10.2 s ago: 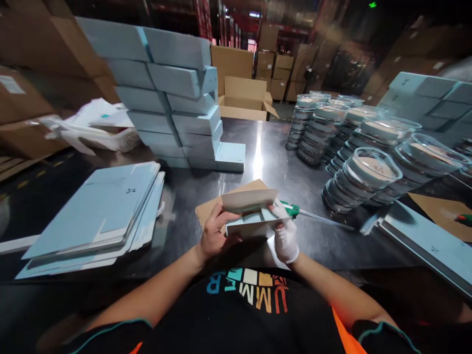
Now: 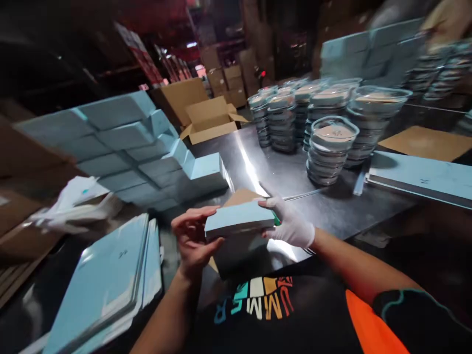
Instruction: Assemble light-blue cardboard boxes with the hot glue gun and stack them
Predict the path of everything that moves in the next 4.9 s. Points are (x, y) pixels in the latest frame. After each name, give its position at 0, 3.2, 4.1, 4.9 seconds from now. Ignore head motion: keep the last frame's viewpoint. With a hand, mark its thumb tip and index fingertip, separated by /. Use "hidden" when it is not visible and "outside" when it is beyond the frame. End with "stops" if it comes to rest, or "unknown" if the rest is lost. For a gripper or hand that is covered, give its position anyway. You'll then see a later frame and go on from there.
green hot glue gun: (276, 218) (276, 218) hidden (268, 181)
light-blue cardboard box: (240, 234) (253, 235) (236, 229) (223, 231)
clear round glass dishes: (334, 135) (249, 203) hidden hidden
left hand: (223, 236)/(204, 219) (241, 247)/(234, 232) (231, 249)/(223, 230) (206, 227)/(204, 218)
right hand: (255, 236)/(253, 207) (267, 211)/(264, 169) (253, 210)/(248, 190) (271, 207)/(269, 196)

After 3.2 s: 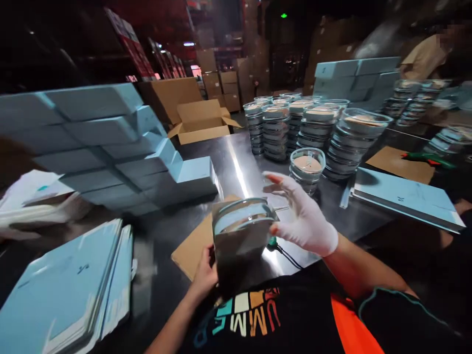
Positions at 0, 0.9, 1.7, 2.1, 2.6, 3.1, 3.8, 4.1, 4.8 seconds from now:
green hot glue gun: (272, 242) hidden (266, 196) (217, 243) (247, 212) (219, 234) stops
light-blue cardboard box: (242, 246) (224, 242) (208, 245) (216, 243) (207, 246) (199, 245) (203, 247) (204, 250) (207, 255)
left hand: (229, 259)/(222, 242) (219, 264)/(210, 241) (193, 239)/(191, 228) (212, 242)/(200, 230) (198, 242)/(191, 233) (183, 243)/(182, 232) (189, 257)/(196, 242) (203, 269)/(203, 239) (202, 279)/(211, 256)
right hand: (263, 227)/(263, 181) (245, 221)/(241, 199) (266, 219)/(263, 208) (234, 241)/(241, 242) (255, 212)/(257, 217) (239, 207)/(236, 201) (229, 244)/(214, 233) (229, 246)/(213, 230) (224, 272)/(221, 218)

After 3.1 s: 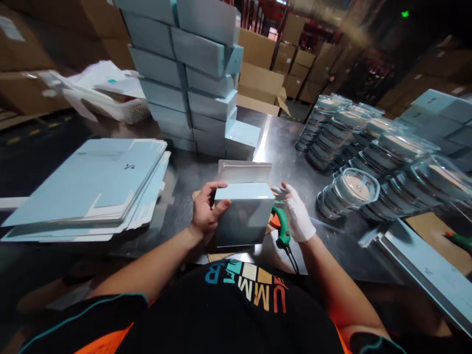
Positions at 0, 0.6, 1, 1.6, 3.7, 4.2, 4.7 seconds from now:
light-blue cardboard box: (243, 208) (242, 212) (241, 215) (243, 221) (245, 127) stops
light-blue cardboard box: (92, 181) (92, 181) (92, 181) (92, 181) (248, 180) (261, 202) (264, 214)
left hand: (230, 199)/(225, 188) (233, 214)/(237, 203) (236, 230)/(246, 205) (231, 238)/(248, 224) (230, 204)/(210, 153) (239, 212)/(212, 160) (252, 231)/(246, 196)
right hand: (283, 195)/(277, 187) (260, 222)/(257, 205) (261, 224)/(258, 203) (243, 241)/(264, 195) (277, 205)/(274, 175) (273, 207)/(284, 180) (291, 196)/(291, 187)

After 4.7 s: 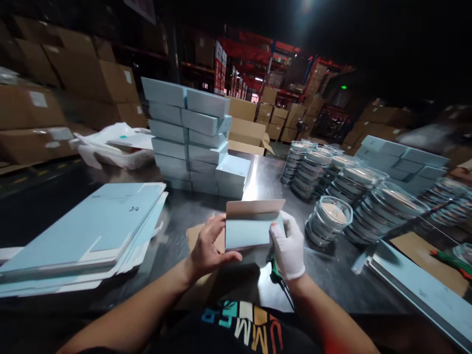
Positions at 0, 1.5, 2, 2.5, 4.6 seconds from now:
green hot glue gun: (275, 267) hidden (281, 231) (276, 263) (276, 263)
light-blue cardboard box: (251, 241) (245, 233) (242, 239) (252, 241) hidden
clear round glass dishes: (333, 214) (333, 214) (333, 214) (333, 214) (315, 197)
left hand: (241, 258)/(235, 226) (244, 236)/(237, 219) (231, 224)/(224, 211) (239, 234)/(233, 218) unknown

